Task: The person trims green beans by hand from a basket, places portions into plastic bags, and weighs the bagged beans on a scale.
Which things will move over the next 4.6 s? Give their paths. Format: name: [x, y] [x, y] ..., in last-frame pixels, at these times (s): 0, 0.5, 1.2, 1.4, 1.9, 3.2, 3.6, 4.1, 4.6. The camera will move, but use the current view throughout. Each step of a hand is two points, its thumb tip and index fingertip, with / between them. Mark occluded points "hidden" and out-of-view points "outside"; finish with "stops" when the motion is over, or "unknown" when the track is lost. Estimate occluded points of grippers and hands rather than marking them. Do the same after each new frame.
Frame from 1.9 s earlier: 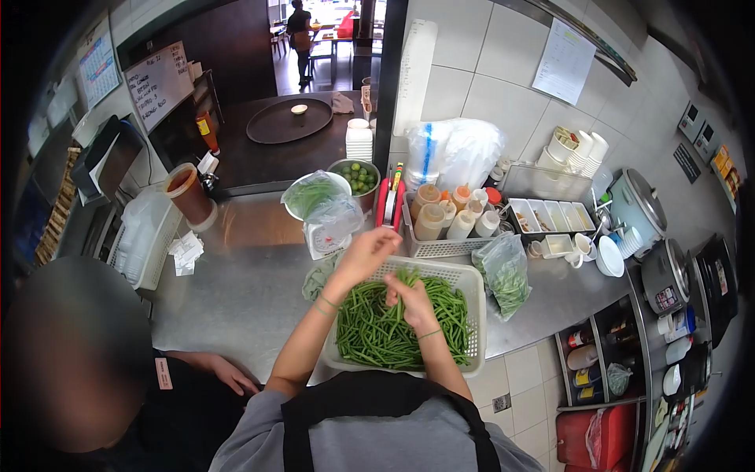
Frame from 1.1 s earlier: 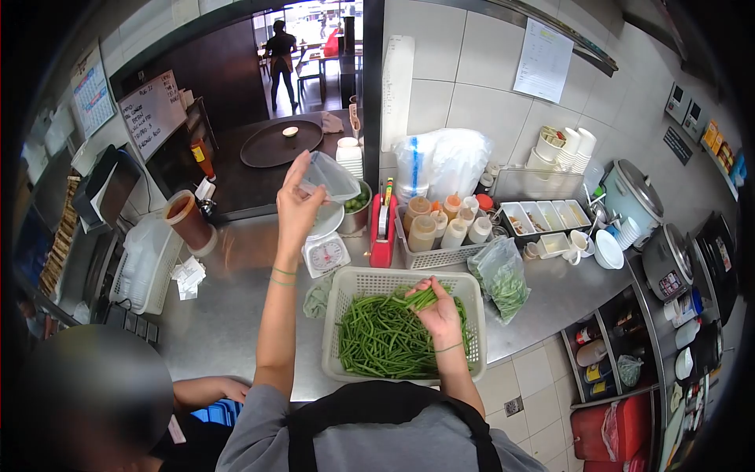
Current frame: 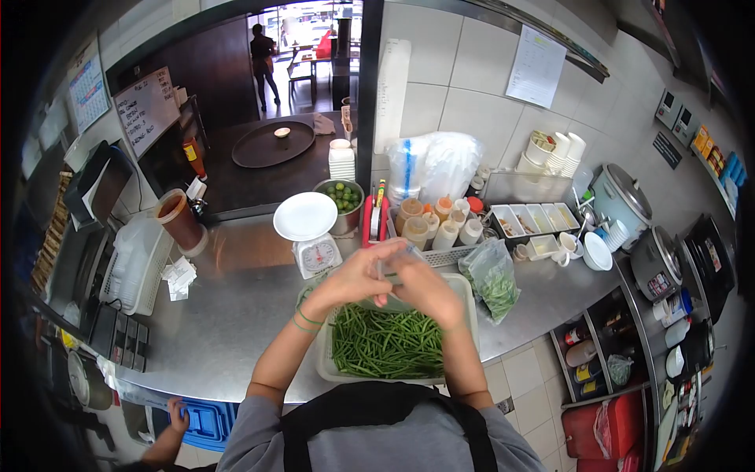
small clear plastic bag of green beans: [395, 269] [316, 180] [308, 225] [310, 223] [310, 223] [311, 212] [347, 238] [398, 316] [330, 216]
few green beans: hidden hidden hidden hidden hidden [403, 292] [444, 279] hidden hidden
left hand: [388, 285]/[407, 243] [309, 171]/[312, 136] [313, 255]/[316, 237] [313, 266]/[317, 255] [359, 303]/[357, 303] [306, 222]/[304, 194] [336, 229]/[334, 179] [388, 335]/[414, 288] [314, 199]/[320, 150]
right hand: [393, 281]/[388, 262] [439, 270]/[439, 262] [385, 304]/[388, 301] [388, 304]/[390, 303] [395, 301]/[396, 298] [404, 288]/[398, 285] [441, 279]/[433, 271] [389, 321]/[391, 316] [429, 282]/[430, 270]

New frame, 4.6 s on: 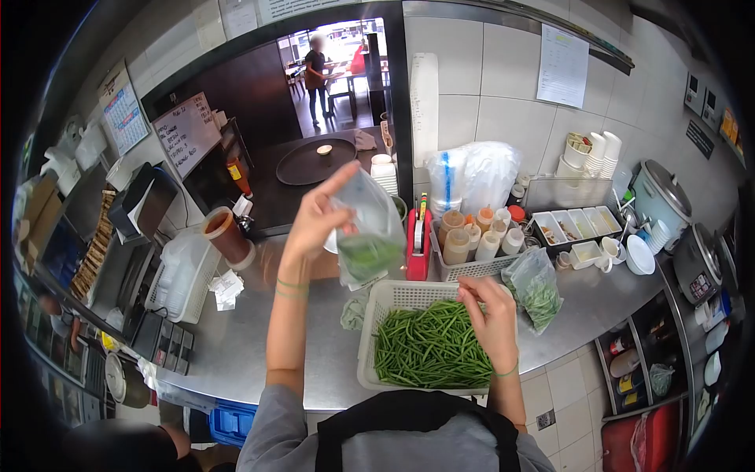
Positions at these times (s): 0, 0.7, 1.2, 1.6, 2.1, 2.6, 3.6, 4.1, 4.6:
small clear plastic bag of green beans: [368, 231] [361, 233] [351, 231] [358, 253] [378, 284] [411, 289] [517, 284] [543, 281] [563, 288]
left hand: [352, 216]/[356, 170] [365, 253]/[372, 228] [363, 250]/[368, 233] [359, 237]/[359, 204] [374, 287]/[381, 249] [406, 303]/[414, 263] [379, 349]/[359, 315] [379, 345]/[359, 312] [356, 323]/[351, 307]
right hand: [465, 293]/[465, 282] [446, 308]/[448, 306] [444, 309]/[444, 304] [418, 332]/[411, 325] [435, 336]/[428, 330] [424, 294]/[415, 284] [558, 285]/[570, 278] [537, 281]/[546, 264] [472, 324]/[475, 310]

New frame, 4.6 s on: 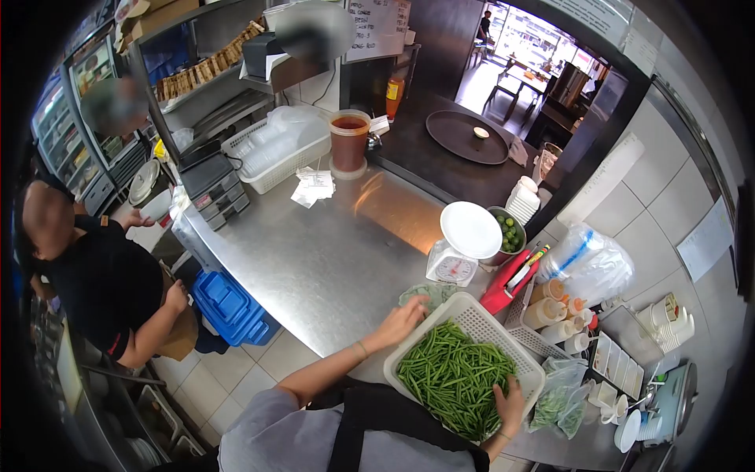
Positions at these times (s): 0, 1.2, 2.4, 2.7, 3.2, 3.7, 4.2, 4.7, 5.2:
clear plastic bag: hidden hidden [604, 263] [542, 314] [513, 286] [513, 286] [506, 277] [513, 286] [511, 285]
left hand: [422, 315]/[428, 298] [429, 303]/[422, 296] [455, 301]/[468, 289] [493, 345]/[514, 330] [482, 298]/[491, 295] [481, 305]/[496, 294] [481, 302]/[494, 287] [480, 310]/[495, 297] [480, 308]/[494, 296]
right hand: [501, 386]/[511, 376] [597, 236]/[597, 236] [656, 201]/[652, 196] [596, 251]/[592, 249] [563, 310]/[565, 301] [437, 330]/[435, 325] [470, 369]/[468, 364] [449, 392]/[454, 347] [433, 360]/[431, 358]

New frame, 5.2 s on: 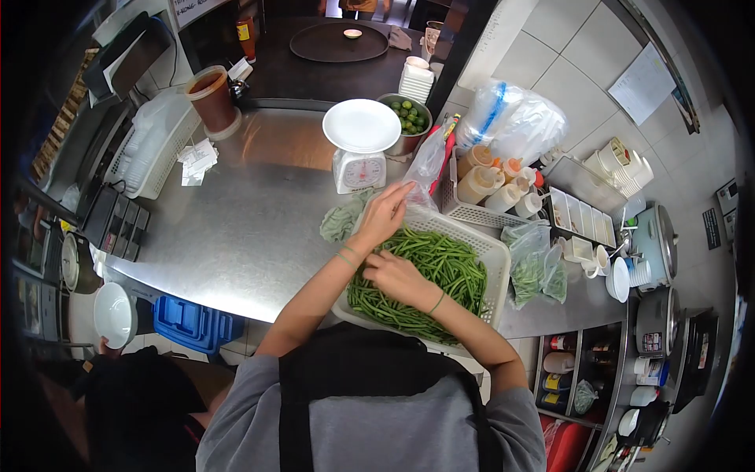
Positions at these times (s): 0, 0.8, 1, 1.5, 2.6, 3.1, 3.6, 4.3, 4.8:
clear plastic bag: [427, 165] [433, 164] [431, 167] [431, 163] [422, 230] stops
large bunch of green beans: hidden hidden hidden hidden [456, 252] [441, 262] [448, 261] [442, 247] [454, 242]
left hand: [403, 203]/[413, 184] [404, 203]/[415, 185] [404, 204]/[415, 186] [403, 205]/[415, 188] [399, 256]/[405, 251] [433, 271]/[444, 260] [425, 274]/[433, 266] [399, 232]/[425, 230] [409, 241]/[428, 235]
right hand: [377, 277]/[375, 276] [373, 315]/[362, 278] [382, 319]/[364, 278] [384, 305]/[379, 274] [433, 255]/[436, 247] [421, 260]/[421, 255] [443, 242]/[433, 240] [435, 232]/[444, 211] [442, 227]/[460, 217]

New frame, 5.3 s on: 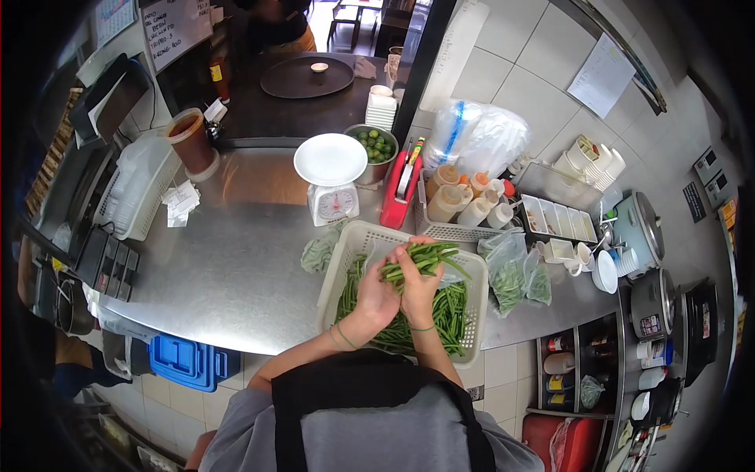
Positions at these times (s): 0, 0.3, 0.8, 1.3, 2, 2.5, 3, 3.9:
clear plastic bag: [380, 253] [380, 253] [380, 253] [380, 253] [380, 253] [380, 253] [380, 253] [417, 273]
large bunch of green beans: [421, 261] [418, 262] [406, 288] [430, 269] [415, 265] [403, 275] [424, 271] [487, 280]
left hand: [382, 257]/[398, 251] [403, 245]/[417, 242] [413, 238]/[414, 238] [410, 291]/[411, 263] [369, 251]/[395, 246] [402, 233]/[408, 235] [414, 248]/[411, 249] [368, 277]/[374, 276]
right hand: [398, 251]/[410, 242] [398, 274]/[401, 265] [391, 295]/[390, 290] [424, 252]/[422, 237] [406, 252]/[412, 243] [385, 274]/[385, 270] [426, 249]/[420, 240] [496, 260]/[493, 251]

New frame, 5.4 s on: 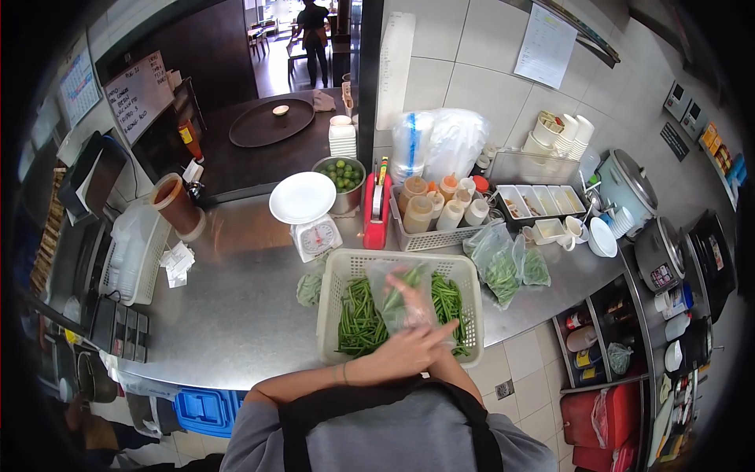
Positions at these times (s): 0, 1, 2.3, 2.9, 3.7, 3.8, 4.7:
clear plastic bag: [402, 295] [360, 258] [312, 200] stops
left hand: [428, 354]/[436, 346] [324, 255]/[350, 216] [395, 304]/[373, 278] [398, 341]/[389, 311] [385, 320]/[384, 297] [387, 321]/[385, 298] [387, 319]/[381, 289]
right hand: [390, 275]/[394, 270] [399, 317]/[388, 302] [418, 275]/[413, 274] [420, 273]/[414, 273] [418, 297]/[404, 291] [405, 302]/[400, 292] [386, 330]/[384, 295]

